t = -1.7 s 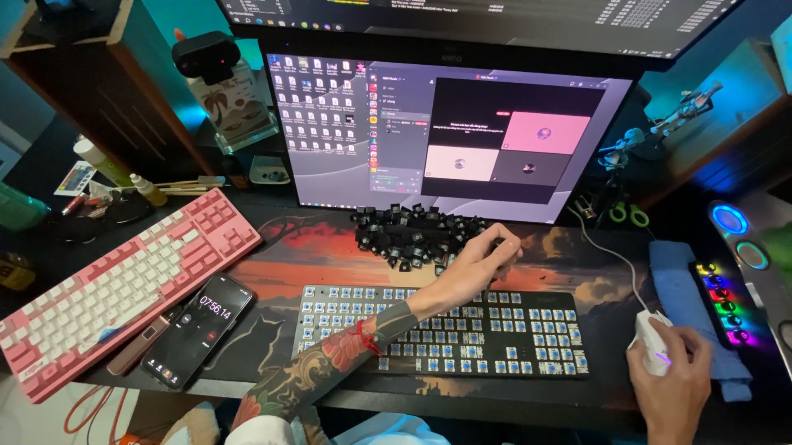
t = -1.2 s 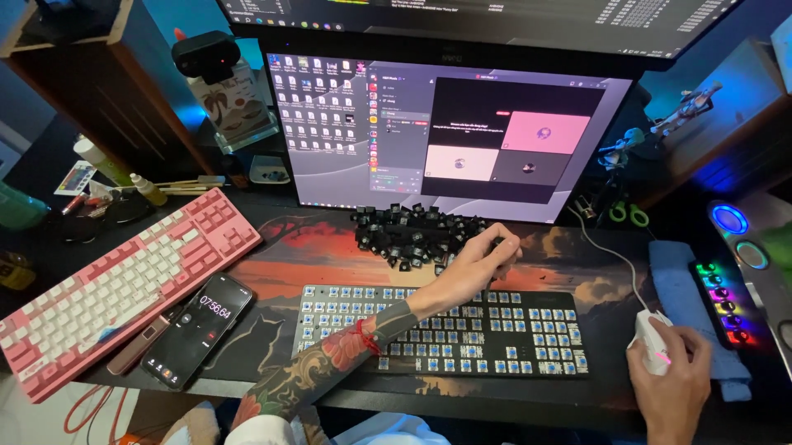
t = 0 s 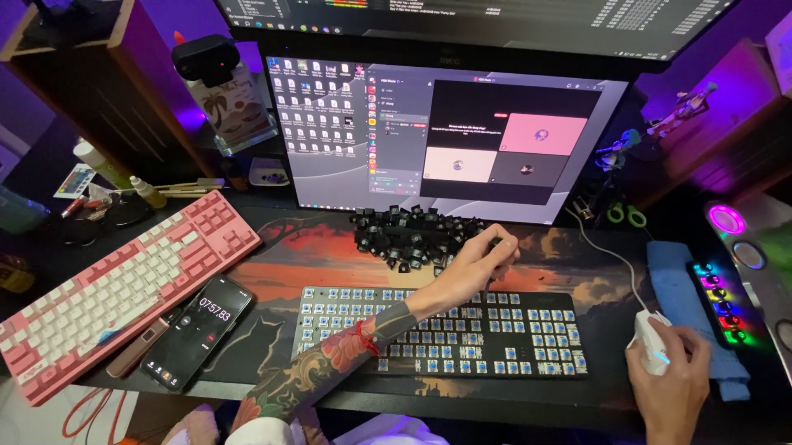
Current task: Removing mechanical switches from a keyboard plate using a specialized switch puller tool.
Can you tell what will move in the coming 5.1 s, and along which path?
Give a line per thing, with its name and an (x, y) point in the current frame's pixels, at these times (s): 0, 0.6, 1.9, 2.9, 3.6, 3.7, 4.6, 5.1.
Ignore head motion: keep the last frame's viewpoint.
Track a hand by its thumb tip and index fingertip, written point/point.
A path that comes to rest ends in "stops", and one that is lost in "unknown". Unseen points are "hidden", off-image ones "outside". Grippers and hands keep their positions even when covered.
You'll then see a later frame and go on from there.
black-handled tool: (493, 248) (492, 248) (496, 271) (498, 267) (492, 250) (491, 250) (501, 282) (523, 280)
left hand: (511, 241)/(513, 254) (511, 241)/(513, 256) (516, 248)/(519, 253) (514, 243)/(527, 254) (512, 242)/(509, 251) (514, 242)/(507, 250) (525, 286)/(536, 282) (483, 344)/(461, 256)
right hand: (641, 346)/(652, 322) (641, 346)/(651, 324) (642, 347)/(653, 324) (641, 351)/(649, 324) (647, 345)/(656, 320) (645, 346)/(656, 317) (614, 331)/(616, 313) (503, 283)/(505, 255)

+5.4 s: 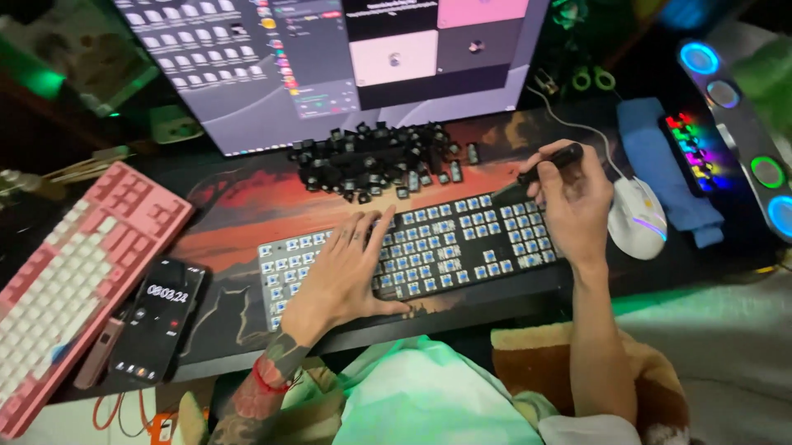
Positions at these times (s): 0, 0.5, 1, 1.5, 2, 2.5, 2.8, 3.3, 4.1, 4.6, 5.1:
black-handled tool: (542, 169) (533, 170) (507, 165) (500, 166) (510, 170) (509, 169) (512, 169) (514, 177) (523, 176) (523, 202) (510, 199)
left hand: (403, 318)/(391, 210) (398, 314)/(384, 209) (395, 309)/(369, 213) (385, 316)/(370, 216) (388, 321)/(373, 220) (395, 316)/(373, 221) (395, 315)/(373, 220) (388, 322)/(376, 223) (397, 310)/(375, 220) (397, 310)/(374, 219) (387, 322)/(371, 224)
right hand: (543, 159)/(541, 151) (533, 160)/(534, 155) (543, 143)/(501, 138) (528, 134)/(515, 136) (521, 141)/(520, 143) (544, 140)/(504, 155) (545, 145)/(508, 155) (537, 152)/(526, 158) (539, 161)/(532, 157) (535, 193)/(519, 191) (532, 178)/(509, 180)

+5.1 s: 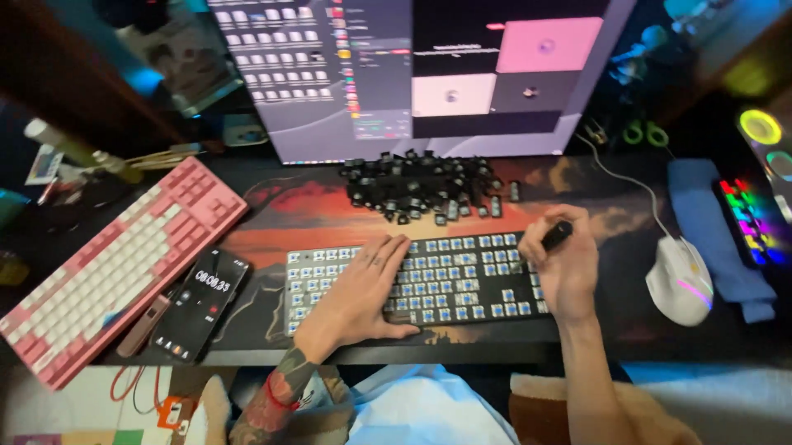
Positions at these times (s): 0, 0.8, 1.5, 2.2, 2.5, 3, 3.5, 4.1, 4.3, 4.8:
black-handled tool: (551, 240) (536, 246) (539, 247) (546, 243) (541, 245) (548, 249) (543, 243) (558, 245) (562, 247) (632, 223)
right hand: (577, 223)/(553, 221) (564, 226)/(553, 219) (566, 222)/(557, 218) (566, 222)/(561, 221) (567, 221)/(560, 220) (602, 223)/(548, 230) (573, 228)/(542, 232) (598, 236)/(554, 230) (581, 240)/(575, 233) (648, 216)/(642, 214)

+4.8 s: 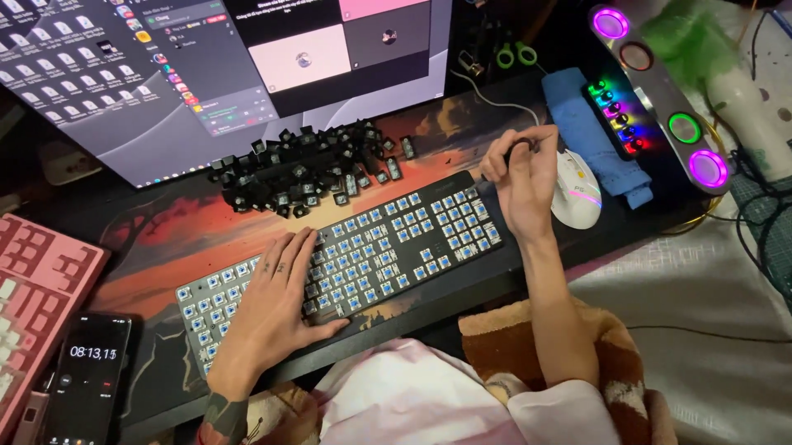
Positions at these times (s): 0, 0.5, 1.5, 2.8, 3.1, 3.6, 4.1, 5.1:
black-handled tool: (509, 156) (488, 158) (491, 158) (492, 157) (487, 154) (486, 161) (490, 168) (501, 157)
right hand: (519, 146)/(515, 143) (508, 138)/(488, 141) (528, 124)/(489, 147) (521, 129)/(496, 124) (511, 128)/(503, 114) (513, 127)/(495, 134) (516, 134)/(499, 120) (543, 132)/(489, 147)

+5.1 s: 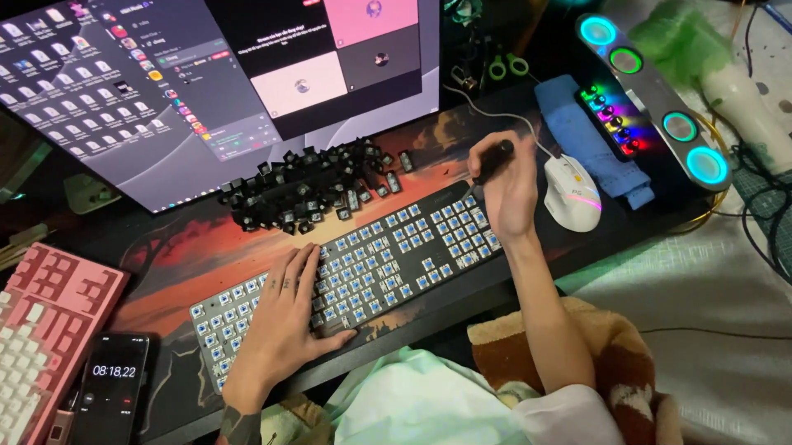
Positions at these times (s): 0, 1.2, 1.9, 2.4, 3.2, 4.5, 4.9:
black-handled tool: (491, 164) (503, 183) (498, 186) (496, 187) (500, 189) stops
right hand: (529, 139)/(480, 156) (537, 158)/(497, 184) (509, 162)/(504, 164) (530, 161)/(486, 173) (538, 159)/(494, 179) (502, 166)/(514, 160) (532, 160)/(498, 177)

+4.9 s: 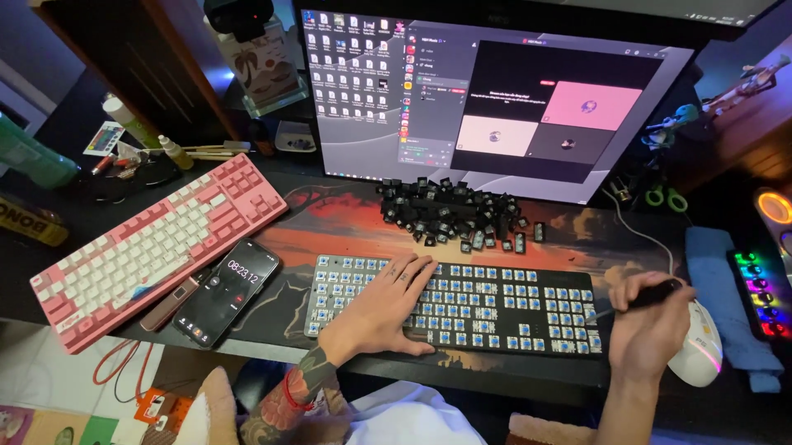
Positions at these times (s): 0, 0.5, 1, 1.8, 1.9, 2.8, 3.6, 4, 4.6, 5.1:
black-handled tool: (643, 298) (619, 301) (542, 295) (392, 284) (395, 283) (403, 292) (401, 292) (402, 291) (407, 300) (409, 298)
white wired mouse: (697, 344) (697, 344) (697, 344) (685, 329) (679, 329) stops
left hand: (434, 353)/(435, 263) (448, 364)/(445, 257) (495, 346)/(522, 337) (404, 291)/(408, 272) (400, 286)/(412, 268) (401, 296)/(422, 274) (407, 303)/(419, 274) (406, 297)/(421, 271) (412, 310)/(430, 283) (408, 306)/(430, 278)
right hand: (690, 286)/(644, 285) (598, 288)/(589, 294) (496, 343)/(493, 325) (679, 331)/(693, 301) (672, 331)/(683, 301) (669, 339)/(678, 309) stops

